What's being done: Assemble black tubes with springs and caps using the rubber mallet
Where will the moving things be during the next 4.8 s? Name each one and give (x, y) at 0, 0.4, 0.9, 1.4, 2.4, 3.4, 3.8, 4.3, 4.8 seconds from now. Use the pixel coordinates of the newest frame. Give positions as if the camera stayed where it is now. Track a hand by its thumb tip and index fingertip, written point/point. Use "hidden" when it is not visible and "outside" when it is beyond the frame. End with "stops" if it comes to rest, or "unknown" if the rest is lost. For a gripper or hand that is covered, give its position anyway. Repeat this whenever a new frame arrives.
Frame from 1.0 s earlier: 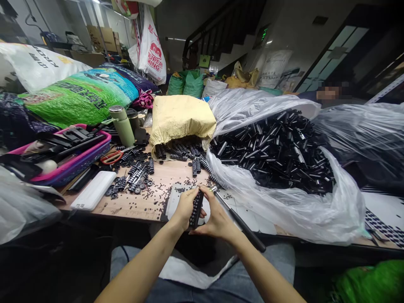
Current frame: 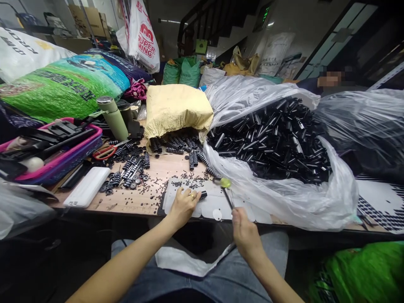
rubber mallet with yellow-green head: (232, 206) (209, 210) (232, 201) (233, 216) (233, 216) (233, 216) (233, 216) (233, 216) (225, 203)
black ribbed spring roller: (197, 196) (189, 200) (208, 253) hidden hidden hidden hidden hidden hidden
black plastic tube casing: (201, 195) (187, 200) (208, 251) hidden hidden hidden hidden hidden hidden
black ribbed spring roller: (193, 160) (193, 160) (193, 160) (193, 156) (183, 192) (193, 200) (193, 209) (200, 199) (196, 195)
black plastic tube casing: hidden hidden hidden (220, 140) (219, 202) (203, 203) (198, 205) (203, 198) (201, 194)
left hand: (194, 200)/(201, 193) (210, 214)/(207, 193) (201, 175)/(199, 171) (198, 162)/(199, 158) (191, 194)/(190, 190) (196, 182)/(200, 180) (200, 184)/(203, 188) (197, 202)/(201, 189) (192, 200)/(200, 193)
right hand: (231, 211)/(230, 217) (212, 217)/(210, 223) (232, 205)/(234, 213) (218, 146)/(224, 133) (214, 219)/(216, 190) (199, 224)/(207, 182) (193, 226)/(200, 184) (199, 208)/(204, 185) (227, 206)/(226, 211)

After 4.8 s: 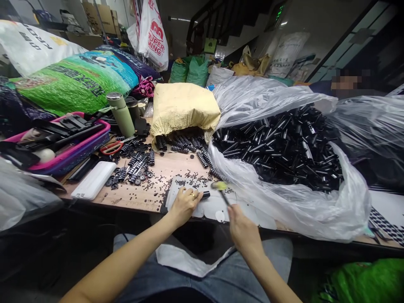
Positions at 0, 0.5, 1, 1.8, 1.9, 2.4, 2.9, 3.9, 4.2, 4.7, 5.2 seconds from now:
rubber mallet with yellow-green head: (229, 205) (205, 209) (229, 200) (245, 214) (245, 214) (245, 214) (245, 214) (245, 214) (234, 201) (201, 208) (231, 197)
black ribbed spring roller: (199, 195) (190, 200) (194, 233) hidden hidden hidden hidden hidden hidden hidden hidden
black plastic tube casing: (204, 194) (188, 200) (196, 231) hidden hidden hidden hidden hidden hidden hidden hidden
black ribbed spring roller: hidden hidden hidden (191, 156) (188, 160) (203, 182) (196, 201) (200, 196) (197, 195) (189, 199) (199, 229)
black plastic tube casing: hidden hidden hidden (239, 143) (248, 145) (207, 196) (210, 202) (205, 195) (202, 194) (186, 199) (197, 227)
left hand: (195, 200)/(204, 193) (210, 209)/(212, 193) (184, 157)/(187, 156) (192, 160)/(190, 158) (197, 163)/(194, 161) (216, 187)/(212, 189) (204, 183)/(207, 180) (198, 203)/(206, 193) (192, 199)/(202, 193) (212, 212)/(211, 193) (171, 164)/(173, 160)
right hand: (230, 208)/(230, 213) (206, 209)/(206, 214) (227, 199)/(231, 203) (244, 139)/(241, 143) (248, 144)/(244, 145) (206, 208)/(208, 181) (206, 221)/(216, 181) (210, 206)/(216, 189) (234, 206)/(234, 211) (210, 211)/(210, 218) (231, 201)/(235, 209)

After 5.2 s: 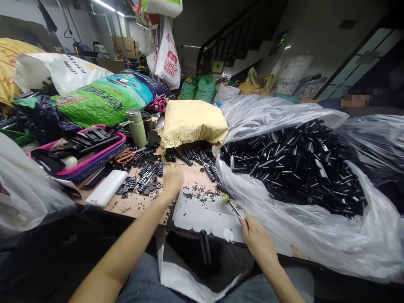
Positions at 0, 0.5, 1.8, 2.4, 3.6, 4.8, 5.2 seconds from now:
rubber mallet with yellow-green head: (240, 215) (227, 208) (247, 232) stops
black ribbed spring roller: hidden (177, 171) (183, 183) (177, 185) (163, 187) (151, 190) (158, 190)
left hand: (179, 176)/(181, 172) (179, 174)/(180, 166) (186, 179)/(186, 173) (180, 185)/(183, 182) (167, 182)/(170, 183) (154, 187)/(156, 184) (162, 189)/(163, 182)
right hand: (240, 220)/(245, 229) (217, 201)/(220, 201) (195, 193)/(191, 191) (191, 174)/(191, 176) (188, 175)/(186, 172) (162, 171)/(157, 169) (165, 186)/(161, 181)

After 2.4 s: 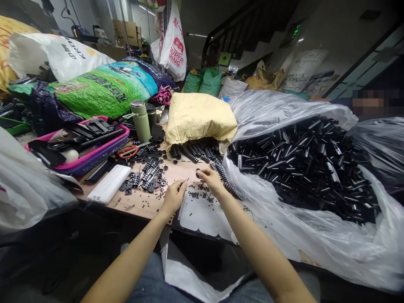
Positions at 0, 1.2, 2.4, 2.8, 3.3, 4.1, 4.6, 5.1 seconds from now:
black ribbed spring roller: (183, 183) (169, 185) (156, 188) (164, 188) (161, 185) (182, 193) (207, 199) (213, 202)
left hand: (187, 184)/(189, 181) (174, 180)/(176, 181) (159, 185)/(162, 182) (168, 187)/(169, 180) (165, 189)/(164, 180) (186, 193)/(189, 184) (211, 201)/(214, 191) (217, 204)/(215, 190)
right hand: (198, 172)/(197, 174) (194, 172)/(193, 170) (167, 168)/(162, 165) (170, 184)/(166, 179) (172, 189)/(163, 183) (190, 191)/(186, 187) (217, 198)/(211, 193) (225, 211)/(216, 203)

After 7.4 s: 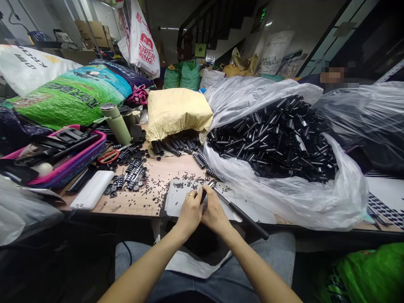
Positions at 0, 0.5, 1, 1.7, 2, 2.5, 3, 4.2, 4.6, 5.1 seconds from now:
rubber mallet with yellow-green head: (237, 210) (223, 205) (198, 209) (239, 213) (239, 213) (239, 213) (239, 213) (232, 201) (219, 199) (198, 195)
black ribbed spring roller: (203, 199) (198, 195) (186, 200) hidden hidden hidden hidden hidden hidden hidden
black plastic tube casing: (205, 197) (203, 194) (184, 200) hidden hidden hidden hidden hidden hidden hidden
black ribbed spring roller: hidden hidden hidden (196, 157) (190, 178) (193, 196) (196, 203) (191, 199) (190, 195) (191, 203)
black plastic tube casing: hidden hidden hidden (232, 153) (218, 155) (204, 193) (202, 200) (189, 199) (187, 195) (188, 202)
left hand: (202, 201)/(204, 188) (195, 200)/(203, 193) (205, 209)/(208, 195) (200, 163)/(200, 159) (197, 166)/(198, 170) (202, 180)/(202, 180) (203, 182)/(206, 183) (214, 213)/(210, 194) (209, 193)/(209, 193) unknown
right hand: (203, 208)/(206, 186) (229, 209)/(230, 218) (201, 211)/(203, 220) (234, 153)/(234, 155) (221, 159)/(219, 160) (203, 206)/(206, 174) (198, 223)/(205, 181) (230, 208)/(229, 218) (220, 206)/(215, 211) (199, 200)/(201, 201)

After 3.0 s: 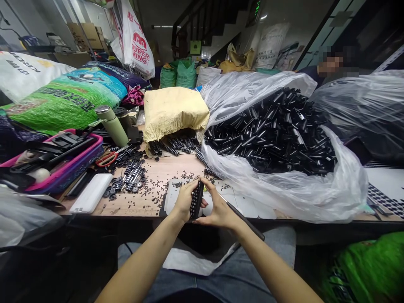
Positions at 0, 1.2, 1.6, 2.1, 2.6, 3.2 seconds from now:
rubber mallet with yellow-green head: (241, 216) (230, 198) (216, 197) (197, 194) (221, 191) (233, 221)
black ribbed spring roller: (194, 202) (190, 198) (189, 194) (190, 202) (191, 210) hidden
black plastic tube casing: (199, 199) (188, 199) (186, 194) (187, 201) (189, 210) hidden
left hand: (200, 181)/(204, 182) (213, 211)/(209, 193) (208, 191)/(208, 191) unknown
right hand: (197, 221)/(202, 180) (228, 206)/(227, 215) (217, 204)/(211, 209) (196, 199)/(200, 200) (220, 196)/(224, 203) (237, 162)/(235, 153)

